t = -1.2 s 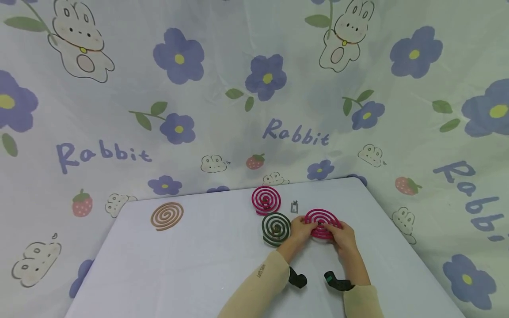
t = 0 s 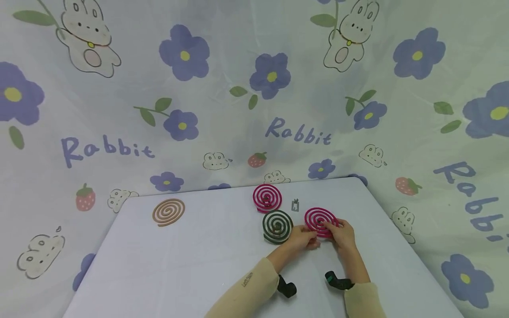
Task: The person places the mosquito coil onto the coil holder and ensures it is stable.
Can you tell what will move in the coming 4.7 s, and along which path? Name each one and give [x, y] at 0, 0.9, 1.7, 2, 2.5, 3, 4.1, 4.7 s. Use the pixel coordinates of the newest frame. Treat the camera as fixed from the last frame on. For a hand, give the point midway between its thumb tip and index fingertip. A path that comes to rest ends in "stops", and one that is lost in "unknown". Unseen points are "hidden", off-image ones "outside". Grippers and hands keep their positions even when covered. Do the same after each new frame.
left hand: [312, 234] [300, 244] [271, 244] [257, 245] [232, 246] [210, 249] [160, 234] [155, 229]
right hand: [328, 223] [331, 231] [329, 239] [318, 239] [293, 238] [265, 233] [219, 228] [206, 231]

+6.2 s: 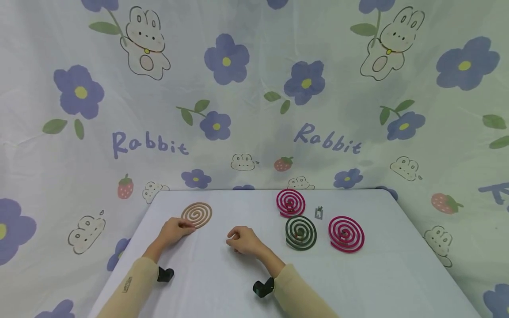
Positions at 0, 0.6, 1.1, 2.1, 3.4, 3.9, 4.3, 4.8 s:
tan mosquito coil: [196, 215] [200, 221] [205, 226] [208, 231] [209, 232] [209, 231] [217, 226] [225, 223]
left hand: [187, 231] [191, 238] [195, 243] [197, 249] [190, 235] [188, 232] [196, 225] [205, 222]
right hand: [221, 243] [222, 245] [221, 244] [216, 242] [216, 238] [215, 234] [222, 226] [229, 223]

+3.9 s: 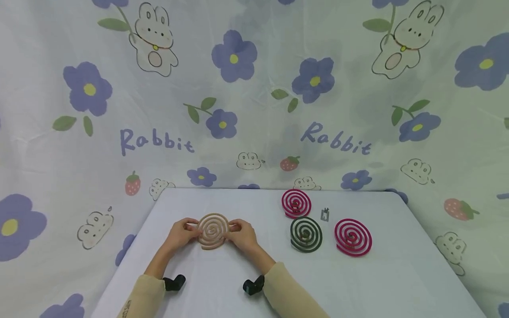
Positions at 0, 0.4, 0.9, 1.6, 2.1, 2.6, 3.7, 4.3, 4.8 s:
tan mosquito coil: [213, 230] [221, 225] [229, 223] [238, 224] [247, 228] [255, 231] [271, 230] [277, 230] [283, 220]
left hand: [193, 230] [201, 223] [210, 220] [219, 222] [230, 224] [240, 228] [258, 226] [265, 226] [271, 216]
right hand: [220, 232] [227, 225] [234, 222] [242, 222] [248, 226] [254, 232] [270, 235] [278, 230] [285, 218]

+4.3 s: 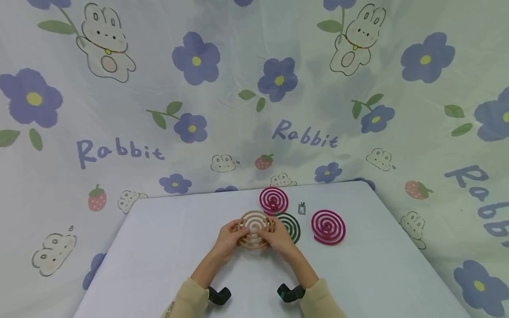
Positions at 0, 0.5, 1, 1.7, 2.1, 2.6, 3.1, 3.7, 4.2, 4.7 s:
tan mosquito coil: [255, 229] [260, 218] [265, 191] [275, 169] [280, 173] [286, 179] [291, 186] [295, 191] [296, 191] [300, 194]
left hand: [244, 227] [248, 216] [252, 187] [266, 165] [271, 167] [276, 175] [282, 181] [287, 187] [288, 188] [293, 190]
right hand: [256, 229] [261, 217] [267, 187] [276, 164] [282, 166] [287, 175] [292, 183] [297, 189] [299, 189] [302, 192]

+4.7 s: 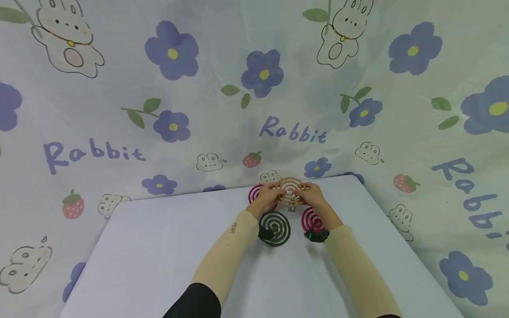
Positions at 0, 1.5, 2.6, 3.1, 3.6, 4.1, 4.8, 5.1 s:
tan mosquito coil: [289, 192] [292, 199] [293, 201] stops
left hand: [282, 188] [284, 196] [285, 200] stops
right hand: [291, 190] [294, 198] [295, 200] stops

